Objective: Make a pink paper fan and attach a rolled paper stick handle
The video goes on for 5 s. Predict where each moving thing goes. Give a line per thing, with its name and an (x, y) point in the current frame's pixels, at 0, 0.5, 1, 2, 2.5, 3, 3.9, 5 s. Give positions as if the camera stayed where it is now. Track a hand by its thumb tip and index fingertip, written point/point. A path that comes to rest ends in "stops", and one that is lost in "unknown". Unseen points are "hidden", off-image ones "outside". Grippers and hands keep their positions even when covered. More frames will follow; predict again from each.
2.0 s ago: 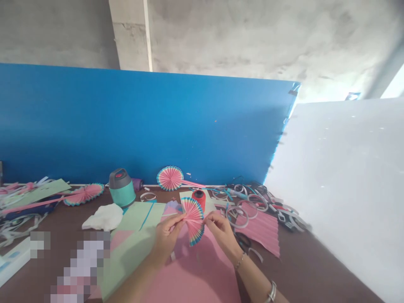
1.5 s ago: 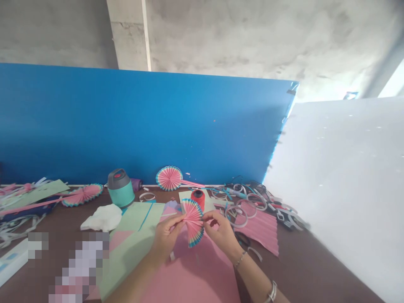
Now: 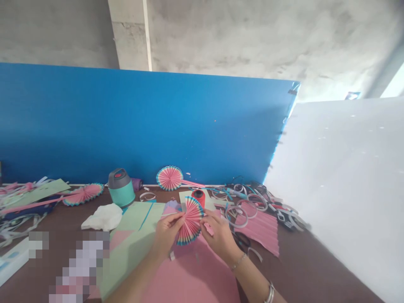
right hand: (205, 224)/(200, 226) (205, 224)/(199, 227) (208, 223)/(202, 224) (205, 234)/(197, 225) (204, 230)/(198, 226) (205, 231)/(197, 223) (206, 220)/(202, 221) (206, 223)/(201, 222)

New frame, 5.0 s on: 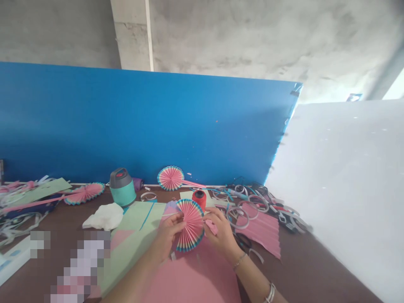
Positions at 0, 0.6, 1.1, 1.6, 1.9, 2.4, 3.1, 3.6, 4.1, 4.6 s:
left hand: (189, 223)/(188, 215) (194, 229)/(193, 220) (194, 230)/(194, 220) (187, 221)/(186, 214) (188, 221)/(188, 215) (185, 219)/(184, 212) stops
right hand: (207, 224)/(202, 223) (199, 228)/(198, 231) (199, 229)/(197, 232) (204, 227)/(202, 227) (205, 226)/(202, 229) (208, 225)/(203, 222) (206, 224)/(203, 223) (207, 222)/(201, 221) (208, 217)/(205, 224) (205, 221)/(202, 222)

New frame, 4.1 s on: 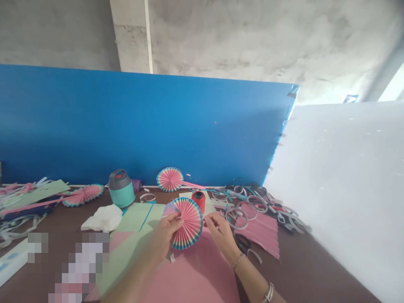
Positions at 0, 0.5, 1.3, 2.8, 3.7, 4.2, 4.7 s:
pink pleated paper fan with blue rim: (187, 223) (187, 223) (189, 225) (192, 252) (191, 252) stops
left hand: (184, 220)/(184, 212) (186, 221)/(184, 214) (189, 224)/(188, 216) (198, 233)/(196, 225) (196, 232)/(193, 230) stops
right hand: (207, 218)/(205, 225) (204, 222)/(201, 224) (202, 219)/(203, 227) (201, 230)/(196, 225) (196, 231)/(198, 229) (196, 231)/(198, 231) (200, 231)/(201, 233)

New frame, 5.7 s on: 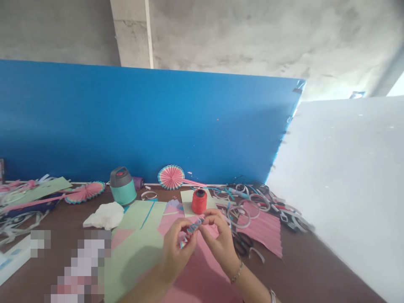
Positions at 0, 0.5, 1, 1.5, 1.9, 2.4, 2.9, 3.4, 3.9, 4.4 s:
pink pleated paper fan with blue rim: (192, 231) (192, 231) (192, 230) (191, 235) (201, 215) (203, 226) (190, 213) (191, 208) (195, 217) (191, 215)
left hand: (194, 230)/(193, 230) (194, 232)/(193, 229) (195, 232)/(195, 229) (187, 218)/(184, 217) (184, 214)/(184, 214) (196, 244)/(198, 231) (184, 214)/(184, 216) (183, 214)/(188, 213) (192, 223)/(192, 218) (189, 219)/(186, 212)
right hand: (202, 225)/(202, 227) (201, 226)/(200, 227) (202, 224)/(202, 230) (205, 218)/(202, 211) (215, 209)/(213, 214) (214, 210)/(212, 210) (206, 216)/(202, 214) (195, 226)/(196, 226) (200, 220)/(202, 227) unknown

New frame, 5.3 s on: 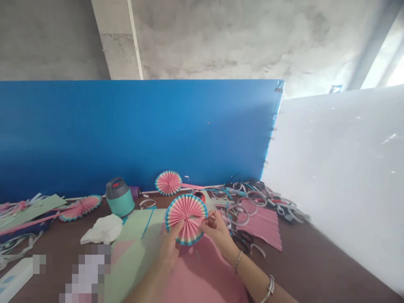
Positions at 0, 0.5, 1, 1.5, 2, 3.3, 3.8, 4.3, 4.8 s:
pink pleated paper fan with blue rim: (187, 219) (191, 220) (192, 223) (191, 222) (193, 221) (192, 223) (192, 224) (191, 222) (203, 208)
left hand: (184, 221)/(181, 215) (188, 223)/(185, 216) (191, 226)/(190, 220) (191, 224)/(187, 220) (194, 227)/(193, 220) (186, 223)/(187, 218) (187, 221)/(186, 218) (184, 220)/(185, 217) (195, 228)/(196, 218)
right hand: (200, 227)/(205, 220) (206, 221)/(203, 220) (205, 222)/(203, 225) (201, 229)/(199, 233) (202, 226)/(199, 226) (207, 230)/(196, 224) (206, 223)/(200, 223) (205, 224)/(201, 226) (211, 218)/(206, 218)

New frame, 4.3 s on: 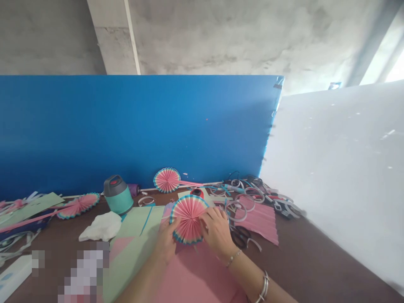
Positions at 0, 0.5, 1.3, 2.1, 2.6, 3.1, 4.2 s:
pink pleated paper fan with blue rim: (190, 219) (202, 205) (187, 205) (190, 206) (189, 207) (186, 209) (158, 208)
left hand: (183, 216)/(184, 214) (193, 224)/(195, 215) (192, 222)/(193, 221) (192, 225)/(194, 221) (193, 226)/(196, 223) (196, 227)/(196, 220) (164, 210)/(169, 211)
right hand: (203, 220)/(200, 222) (210, 215)/(205, 214) (202, 223)/(194, 221) (201, 216)/(202, 220) (200, 218)/(200, 221) (198, 219)/(200, 223) (202, 236)/(203, 233)

